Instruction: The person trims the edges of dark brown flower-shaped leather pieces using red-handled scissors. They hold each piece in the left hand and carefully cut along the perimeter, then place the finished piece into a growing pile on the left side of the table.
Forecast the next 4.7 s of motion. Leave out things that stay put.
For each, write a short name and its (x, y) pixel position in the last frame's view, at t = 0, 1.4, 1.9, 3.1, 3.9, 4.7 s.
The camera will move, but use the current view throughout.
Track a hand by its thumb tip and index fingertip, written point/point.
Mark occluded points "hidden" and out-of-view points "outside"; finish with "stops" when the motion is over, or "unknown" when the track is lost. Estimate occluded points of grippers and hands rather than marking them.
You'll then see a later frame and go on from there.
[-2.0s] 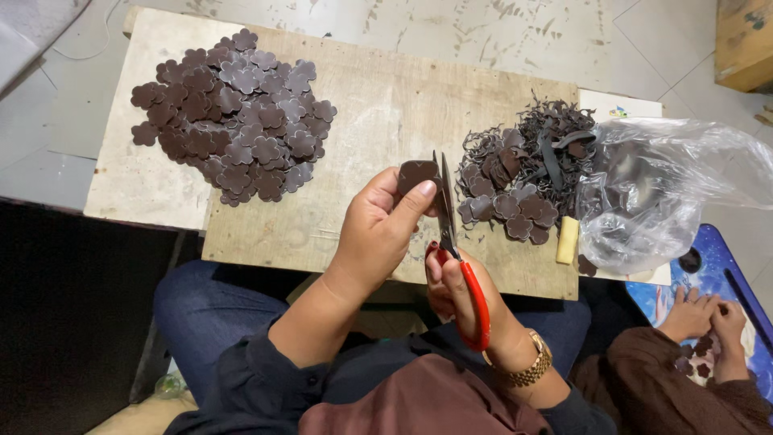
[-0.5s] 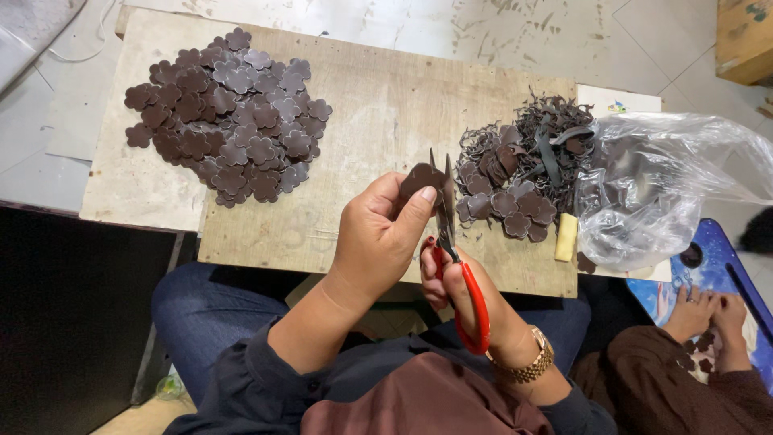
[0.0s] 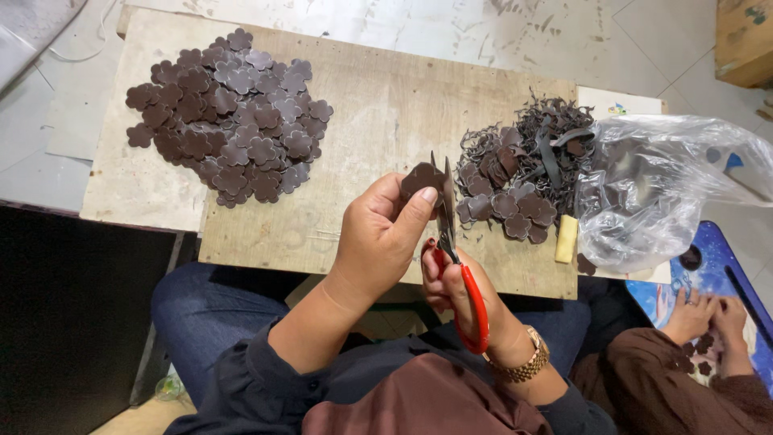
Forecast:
red-handled scissors: (446, 240) (579, 227) (599, 179) (584, 258) (574, 258) (570, 254)
dark brown leather flower piece: (423, 182) (557, 133) (586, 49) (563, 183) (551, 194) (541, 193)
left hand: (430, 195)/(437, 194) (563, 155)/(555, 165) (591, 72)/(570, 107) (567, 200)/(564, 209) (553, 211)/(552, 222) (545, 208)/(538, 208)
right hand: (453, 265)/(431, 278) (610, 261)/(539, 282) (667, 212)/(570, 258) (609, 303)/(550, 300) (619, 309)/(531, 299) (621, 309)/(531, 295)

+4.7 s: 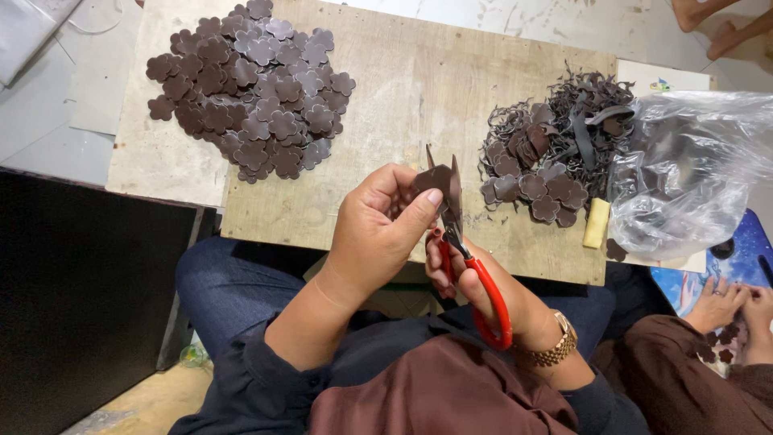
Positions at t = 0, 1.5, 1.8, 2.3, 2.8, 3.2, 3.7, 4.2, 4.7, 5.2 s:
red-handled scissors: (453, 234) (463, 242) (466, 243) (461, 237) (465, 240) (459, 236) (468, 226) (460, 238) stops
dark brown leather flower piece: (434, 185) (445, 201) (451, 216) (444, 210) (448, 215) (441, 212) (435, 199) (426, 199) (430, 207) (431, 204)
left hand: (435, 197)/(432, 196) (445, 209)/(444, 210) (450, 221)/(451, 222) (442, 209)/(446, 218) (445, 212)/(447, 223) (439, 212)/(442, 216) (437, 206)/(438, 200) (430, 202)/(435, 191) (433, 213)/(427, 201) (436, 211)/(429, 199)
right hand: (470, 276)/(433, 267) (484, 278)/(429, 262) (481, 270)/(435, 253) (476, 264)/(430, 251) (486, 271)/(435, 260) (468, 259)/(440, 265) (474, 244)/(454, 265) (470, 267)/(440, 265) (466, 273)/(434, 267) (464, 272)/(442, 267)

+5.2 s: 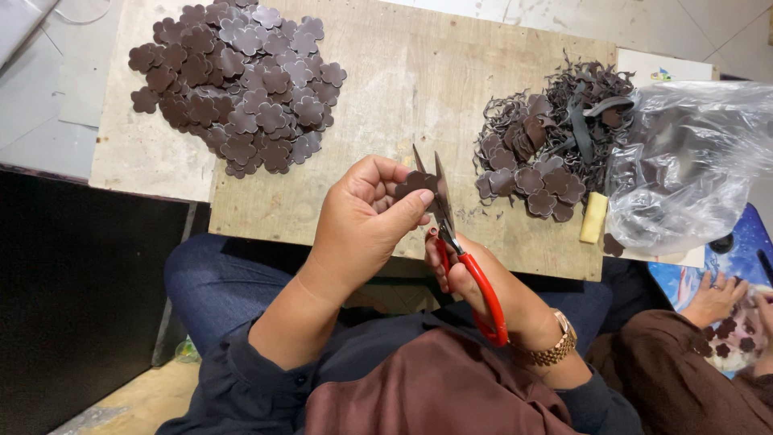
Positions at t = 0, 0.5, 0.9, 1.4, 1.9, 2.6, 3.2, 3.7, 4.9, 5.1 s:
dark brown leather flower piece: (418, 188) (418, 186) (422, 186) (421, 190) (426, 198) (428, 201) (424, 199) (423, 203) (436, 205) (435, 194)
left hand: (423, 197)/(416, 182) (421, 193)/(412, 176) (422, 190)/(415, 179) (424, 196)/(413, 186) (423, 202)/(414, 195) (428, 204)/(425, 201) (425, 204)/(422, 200) (425, 211)/(423, 204) (431, 208)/(429, 218) (431, 197)/(426, 210)
right hand: (453, 268)/(430, 262) (456, 261)/(445, 275) (465, 263)/(445, 273) (459, 262)/(443, 275) (460, 270)/(432, 273) (471, 272)/(426, 278) (468, 270)/(438, 277) (462, 283)/(429, 273) (450, 260)/(418, 260) (449, 248)/(423, 256)

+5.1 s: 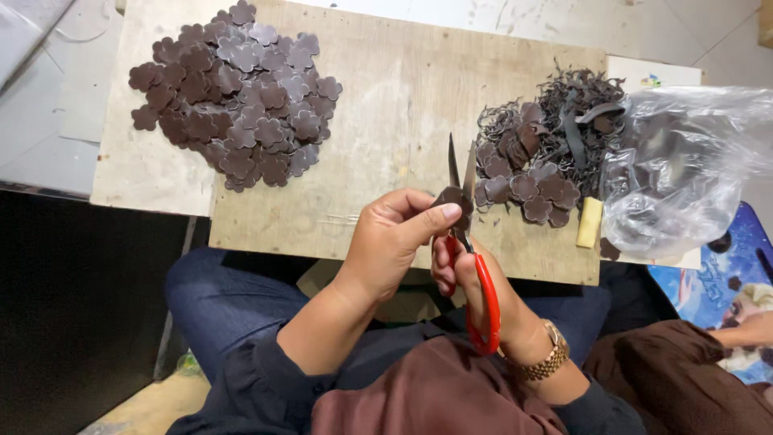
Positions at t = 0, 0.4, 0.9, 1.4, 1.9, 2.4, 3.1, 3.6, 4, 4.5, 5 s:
red-handled scissors: (461, 236) (463, 234) (456, 230) (446, 249) (440, 260) (441, 270) (445, 274) (449, 271) (450, 272) (445, 272) (446, 280)
dark brown leather flower piece: (453, 207) (455, 207) (414, 188) (417, 197) (409, 214) (408, 222) (409, 225) (414, 220) (415, 219) (412, 222) (421, 238)
left hand: (449, 209)/(444, 221) (445, 211)/(443, 216) (415, 195)/(417, 186) (426, 208)/(418, 186) (417, 226)/(399, 199) (417, 234)/(396, 208) (420, 237)/(398, 212) (419, 231)/(399, 208) (416, 230)/(396, 209) (412, 229)/(394, 214) (423, 246)/(415, 239)
right hand: (467, 256)/(440, 263) (476, 256)/(442, 271) (450, 249)/(439, 253) (450, 286)/(414, 272) (456, 307)/(415, 292) (465, 317)/(419, 306) (462, 304)/(432, 315) (466, 300)/(434, 307) (466, 301)/(442, 310) (462, 306)/(437, 314) (474, 331)/(422, 314)

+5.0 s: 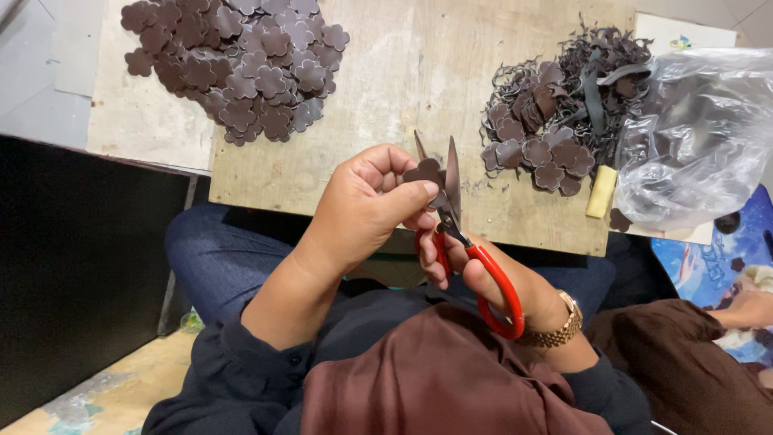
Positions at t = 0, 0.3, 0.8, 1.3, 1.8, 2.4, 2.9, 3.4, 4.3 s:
red-handled scissors: (449, 222) (453, 216) (465, 208) (466, 198) (503, 168) (561, 165) (553, 171) stops
dark brown leather flower piece: (426, 180) (432, 177) (453, 173) (456, 165) (430, 140) (347, 138) hidden hidden hidden
dark brown leather flower piece: (508, 153) (508, 153) (508, 153) (508, 153) (508, 153) (508, 153) (508, 153) (508, 153) (506, 119)
left hand: (428, 188)/(420, 182) (435, 183)/(430, 178) (451, 175)/(445, 184) (457, 170)/(447, 178) (430, 160)/(434, 139) (352, 145)/(347, 138) (355, 163)/(291, 116) (476, 182)/(442, 113) (495, 141)/(488, 112)
right hand: (475, 267)/(424, 259) (467, 243)/(427, 253) (484, 231)/(431, 244) (477, 216)/(444, 233) (513, 189)/(473, 209) (558, 177)/(519, 186) (541, 173)/(514, 185) (533, 173)/(512, 184) (529, 176)/(516, 189)

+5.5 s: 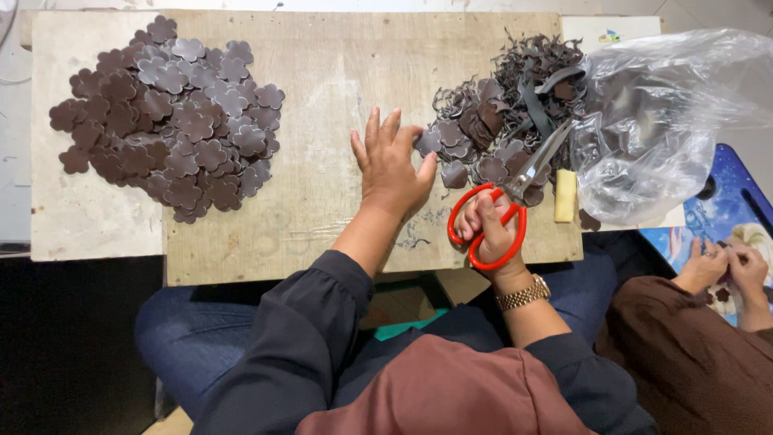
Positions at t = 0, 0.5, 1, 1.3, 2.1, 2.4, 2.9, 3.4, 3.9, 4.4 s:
red-handled scissors: (517, 187) (516, 189) (519, 188) (519, 189) (466, 233) (448, 252) (448, 255) (442, 245) (434, 258) (433, 254)
dark brown leather flower piece: (428, 143) (427, 141) (423, 140) (424, 146) (418, 176) (418, 186) (418, 203) (414, 200) (406, 211) (406, 213)
left hand: (432, 159)/(417, 129) (430, 157)/(421, 126) (413, 135)/(414, 121) (412, 142)/(418, 125) (412, 196)/(395, 148) (408, 203)/(388, 159) (419, 213)/(397, 184) (420, 209)/(384, 164) (413, 223)/(376, 174) (413, 220)/(380, 178)
right hand: (487, 197)/(481, 211) (487, 197)/(480, 211) (487, 197)/(483, 210) (489, 196)/(483, 210) (442, 283)/(424, 262) (433, 308)/(409, 264) (468, 310)/(410, 266) (456, 289)/(411, 279) (459, 316)/(393, 286) (450, 302)/(403, 277)

